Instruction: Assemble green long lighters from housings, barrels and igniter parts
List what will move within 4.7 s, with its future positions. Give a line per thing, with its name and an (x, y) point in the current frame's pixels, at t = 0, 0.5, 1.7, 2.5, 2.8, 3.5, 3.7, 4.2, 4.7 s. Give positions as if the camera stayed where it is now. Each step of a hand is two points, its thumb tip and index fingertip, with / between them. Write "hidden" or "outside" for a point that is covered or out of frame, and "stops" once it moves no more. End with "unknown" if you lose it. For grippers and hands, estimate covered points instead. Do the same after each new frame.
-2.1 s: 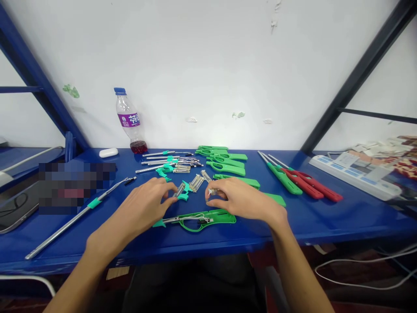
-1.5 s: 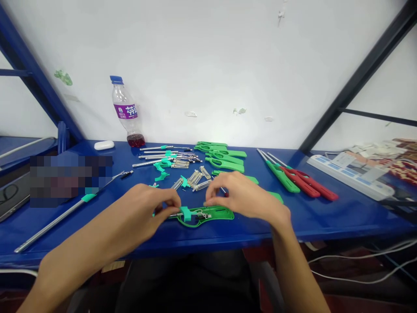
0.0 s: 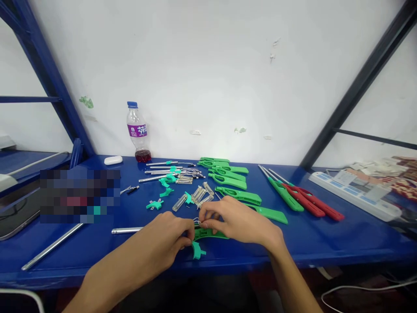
silver lighter barrel with teal collar: (127, 230) hidden (117, 224) (128, 224) (129, 222) (131, 222) (132, 221) (135, 219) (137, 217)
teal trigger with igniter: (197, 250) (187, 225) (187, 214) (193, 226) (194, 224) (195, 226) (195, 227) stops
left hand: (184, 237)/(188, 248) (175, 218)/(177, 226) (175, 211)/(179, 215) (179, 217)/(184, 227) (178, 217)/(182, 226) (181, 219)/(184, 230) (182, 219)/(183, 231) (177, 222)/(185, 230) (191, 227)/(187, 234)
right hand: (204, 224)/(203, 228) (201, 220)/(194, 210) (195, 212)/(188, 210) (201, 229)/(194, 226) (202, 230)/(195, 226) (202, 233)/(198, 228) (203, 232)/(198, 229) (205, 232)/(199, 227) (204, 236)/(211, 228)

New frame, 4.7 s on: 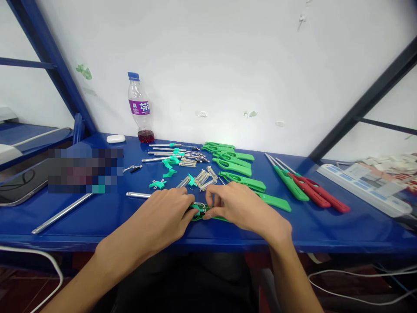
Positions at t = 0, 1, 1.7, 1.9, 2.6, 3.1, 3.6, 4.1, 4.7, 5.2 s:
silver lighter barrel with teal collar: (139, 195) hidden (179, 204) (180, 204) (125, 203) (132, 204) (132, 204) (133, 204) (172, 207) (172, 207)
right hand: (205, 217)/(212, 210) (210, 218)/(211, 203) (211, 221)/(212, 209) (211, 221)/(212, 208) (211, 222)/(212, 209) (211, 221)/(207, 206) (211, 222)/(206, 206) (211, 222)/(206, 205) (250, 171)/(251, 171) (242, 173)/(242, 177)

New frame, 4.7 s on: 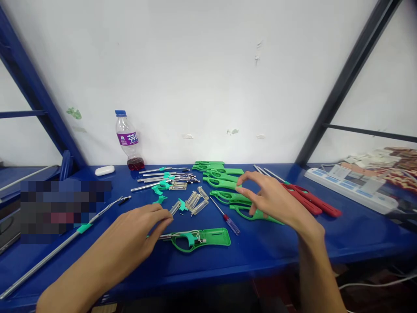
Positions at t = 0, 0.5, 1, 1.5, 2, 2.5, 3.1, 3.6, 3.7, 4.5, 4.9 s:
clear lighter fuel tank: (200, 207) (200, 207) (200, 207) (200, 207) (198, 213) (189, 211) (187, 208) (190, 217) (190, 219) (208, 203) (200, 217)
left hand: (171, 218)/(173, 224) (162, 215)/(168, 221) (171, 213)/(177, 215) (163, 213)/(172, 213) (163, 212)/(172, 216) (175, 211)/(183, 210) (173, 204)/(180, 205) (183, 218)/(179, 234) (184, 221)/(177, 239) (182, 227)/(188, 229) (183, 228)/(188, 230)
right hand: (236, 188)/(238, 188) (229, 191)/(231, 195) (234, 191)/(237, 196) (210, 210)/(207, 206) (202, 214)/(198, 212) (194, 210)/(194, 212) (186, 210)/(187, 209) (190, 216)/(183, 219) (189, 218)/(181, 222) (200, 215)/(215, 215) (204, 233)/(207, 229)

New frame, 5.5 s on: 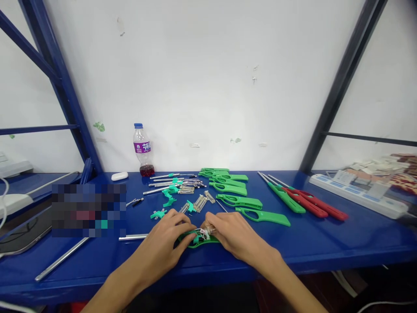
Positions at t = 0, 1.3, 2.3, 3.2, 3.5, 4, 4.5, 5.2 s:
silver lighter barrel with teal collar: (134, 237) (138, 236) (142, 236) (133, 250) stops
left hand: (193, 233)/(198, 234) (198, 249)/(199, 236) (199, 228)/(203, 231) (198, 229)/(204, 230) (196, 228)/(203, 228) (197, 229)/(202, 232) (195, 226)/(198, 227) (195, 225)/(199, 228)
right hand: (212, 227)/(210, 234) (218, 221)/(209, 228) (214, 221)/(215, 231) (208, 223)/(208, 230) (208, 223)/(208, 231) (208, 227)/(206, 230) (208, 225)/(206, 228) (211, 224)/(205, 226)

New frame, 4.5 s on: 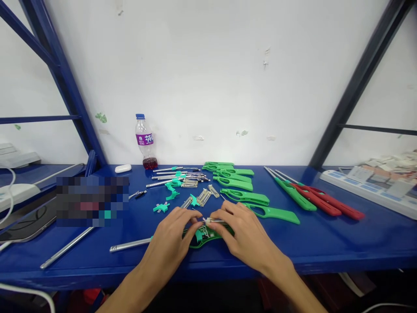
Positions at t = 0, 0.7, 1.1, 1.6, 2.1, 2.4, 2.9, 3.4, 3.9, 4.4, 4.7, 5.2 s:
left hand: (199, 221)/(202, 222) (199, 220)/(202, 223) (198, 219)/(201, 224) (199, 220)/(201, 223) (198, 220)/(200, 226) (197, 220)/(200, 225) (201, 236)/(199, 225) (198, 236)/(199, 223) (201, 234)/(197, 219) (194, 232)/(199, 225) (184, 223)/(195, 225) (175, 224)/(194, 224)
right hand: (212, 221)/(210, 223) (215, 219)/(209, 221) (213, 220)/(208, 223) (215, 217)/(207, 218) (216, 216)/(210, 217) (213, 217)/(207, 215) (216, 218)/(211, 222) (214, 223)/(208, 225) stops

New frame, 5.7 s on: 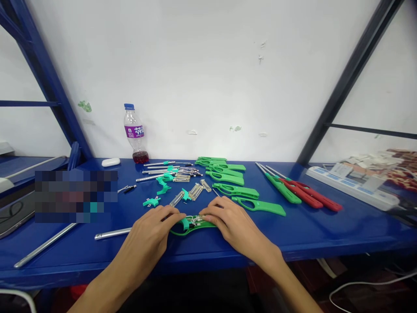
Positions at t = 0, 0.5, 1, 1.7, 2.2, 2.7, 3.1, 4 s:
silver lighter barrel with teal collar: (116, 233) (114, 233) (112, 234) (113, 235) (118, 234) (118, 232) (130, 220) (124, 223)
clear lighter fuel tank: (200, 220) (199, 219) (201, 219) (197, 222) (197, 222) (199, 222) (206, 219) (209, 221)
green lighter housing half (smooth cover): (261, 206) (261, 206) (261, 206) (261, 206) (261, 206) (261, 206) (261, 206) (240, 209)
left hand: (168, 217)/(185, 217) (171, 219)/(185, 220) (176, 221)/(185, 221) (170, 219)/(185, 221) (186, 232)/(189, 227) (184, 230)/(190, 224) (183, 227)/(193, 222) (175, 220)/(188, 203)
right hand: (205, 216)/(200, 218) (205, 216)/(199, 218) (204, 219)/(196, 218) (209, 218)/(194, 225) (210, 218)/(193, 226) (203, 219)/(200, 223) (217, 204)/(205, 206) (250, 214)/(242, 206)

